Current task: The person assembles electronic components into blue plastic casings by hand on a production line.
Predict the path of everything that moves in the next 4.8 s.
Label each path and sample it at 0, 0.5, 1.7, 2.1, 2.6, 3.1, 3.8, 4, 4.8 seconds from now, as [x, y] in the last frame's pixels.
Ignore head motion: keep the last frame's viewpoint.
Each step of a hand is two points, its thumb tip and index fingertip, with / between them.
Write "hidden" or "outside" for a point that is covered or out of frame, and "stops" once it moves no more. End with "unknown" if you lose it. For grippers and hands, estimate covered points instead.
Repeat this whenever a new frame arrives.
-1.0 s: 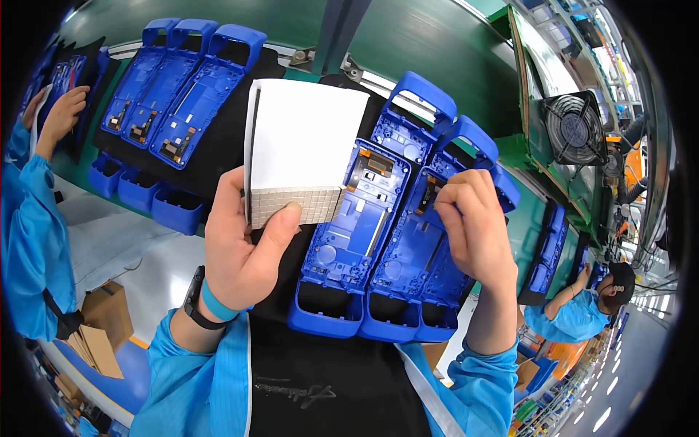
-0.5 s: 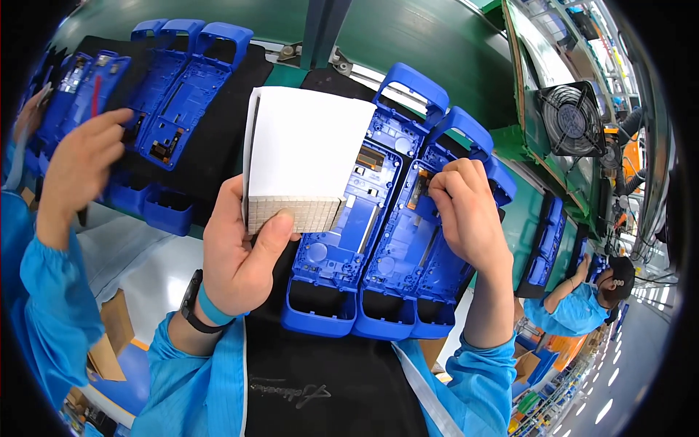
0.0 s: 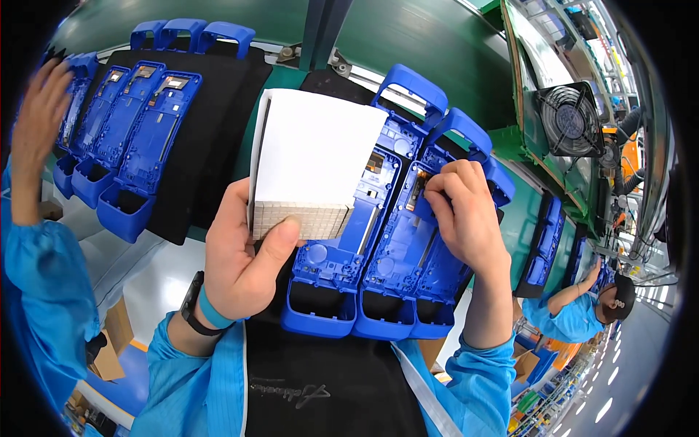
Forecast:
white backing sheet with gray adhesive pads: [312, 164] [352, 184] [335, 178] [339, 179] [376, 195] [377, 189] [349, 183] [349, 183] [374, 194]
left hand: [291, 227]/[285, 185] [320, 240]/[328, 200] [310, 235]/[311, 202] [312, 237]/[312, 203] [349, 255]/[350, 216] [352, 245]/[351, 209] [327, 236]/[326, 203] [327, 236]/[326, 202] [345, 248]/[343, 213]
right hand: [435, 194]/[437, 187] [394, 238]/[400, 228] [441, 217]/[444, 211] [441, 218]/[444, 211] [414, 246]/[419, 236] [424, 244]/[430, 247] [478, 216]/[481, 214] [475, 216]/[478, 213] [476, 226]/[487, 216]

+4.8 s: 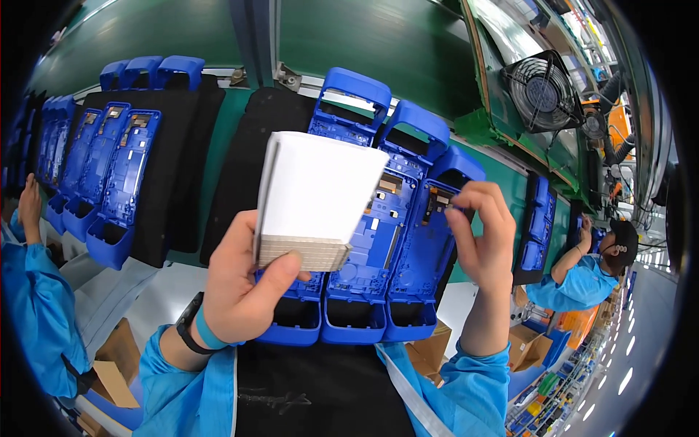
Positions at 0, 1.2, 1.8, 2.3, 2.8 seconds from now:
white backing sheet with gray adhesive pads: [317, 201] [216, 173] [198, 196] [220, 258] [350, 272]
black foam tray with three blue casings: [353, 256] [353, 256] [353, 256] [345, 249] [445, 271]
left hand: [293, 258]/[289, 224] [201, 223]/[208, 186] [173, 237]/[181, 201] [192, 289]/[202, 248] [300, 310]/[328, 252]
right hand: [445, 218]/[454, 206] [458, 226]/[461, 223] [453, 226]/[454, 221] [440, 269]/[445, 266] [496, 308]/[499, 300]

